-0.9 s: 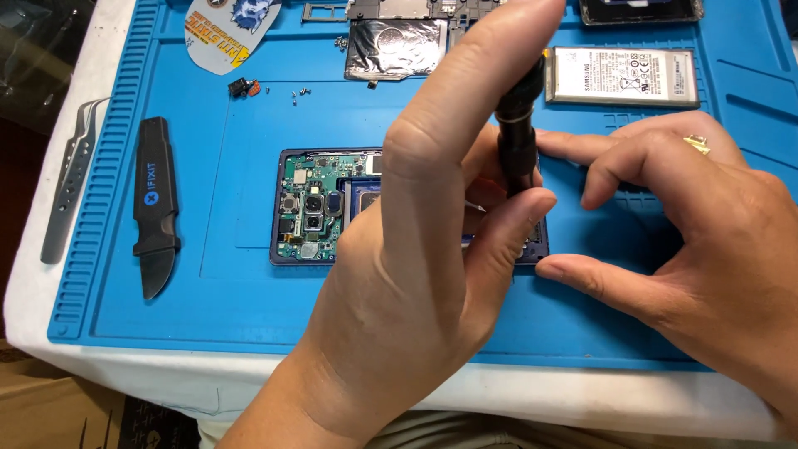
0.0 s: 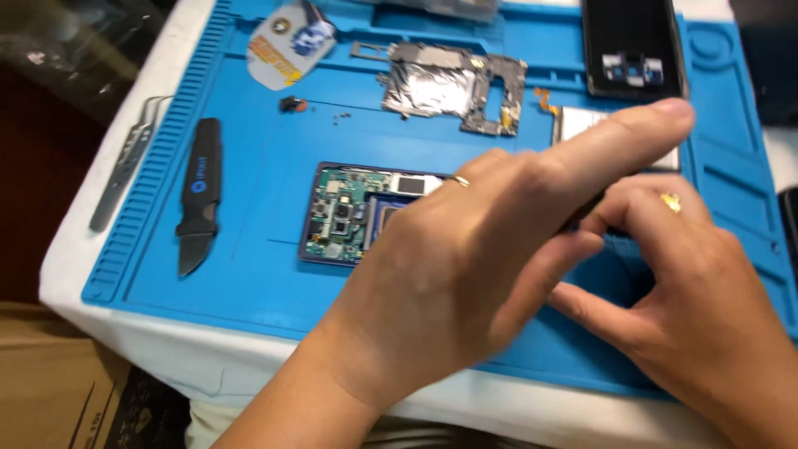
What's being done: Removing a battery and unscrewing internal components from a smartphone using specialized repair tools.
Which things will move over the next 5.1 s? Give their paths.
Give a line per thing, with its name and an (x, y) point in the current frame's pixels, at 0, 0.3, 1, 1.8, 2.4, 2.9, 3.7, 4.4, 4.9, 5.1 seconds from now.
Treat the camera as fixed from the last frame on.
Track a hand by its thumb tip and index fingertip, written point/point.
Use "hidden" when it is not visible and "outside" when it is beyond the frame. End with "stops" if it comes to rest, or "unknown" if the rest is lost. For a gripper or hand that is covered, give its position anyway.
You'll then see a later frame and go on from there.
black precision screwdriver: (579, 215) (573, 203) (568, 194) (563, 185) (554, 183) (554, 189) (527, 173) (471, 129) (308, 76) (308, 73)
left hand: (584, 229)/(650, 139) (557, 224)/(637, 124) (573, 217)/(655, 122) (551, 210)/(588, 143) (537, 204)/(551, 161) (528, 190)/(528, 162) (508, 193)/(492, 191) (459, 143)/(437, 158) (280, 43)/(280, 56) (273, 53)/(300, 91)
right hand: (553, 291)/(590, 246) (548, 285)/(586, 245) (550, 288)/(585, 245) (543, 290)/(582, 240) (540, 291)/(590, 244) stops

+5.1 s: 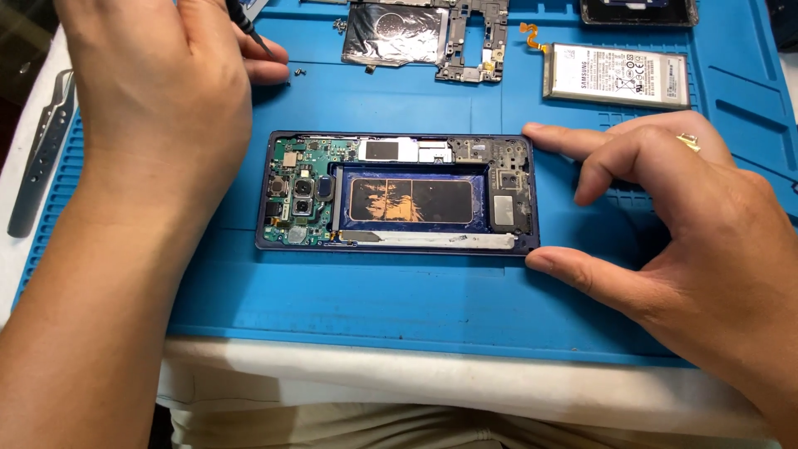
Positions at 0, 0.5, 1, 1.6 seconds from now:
black precision screwdriver: (237, 15) (47, 63) (101, 178) (111, 162)
left hand: outside/(233, 41) (72, 100)/(51, 86) (99, 153)/(73, 122) (172, 161)/(113, 141)
right hand: (531, 262)/(589, 201) (531, 259)/(589, 204) (532, 259)/(586, 203) (514, 262)/(568, 177)

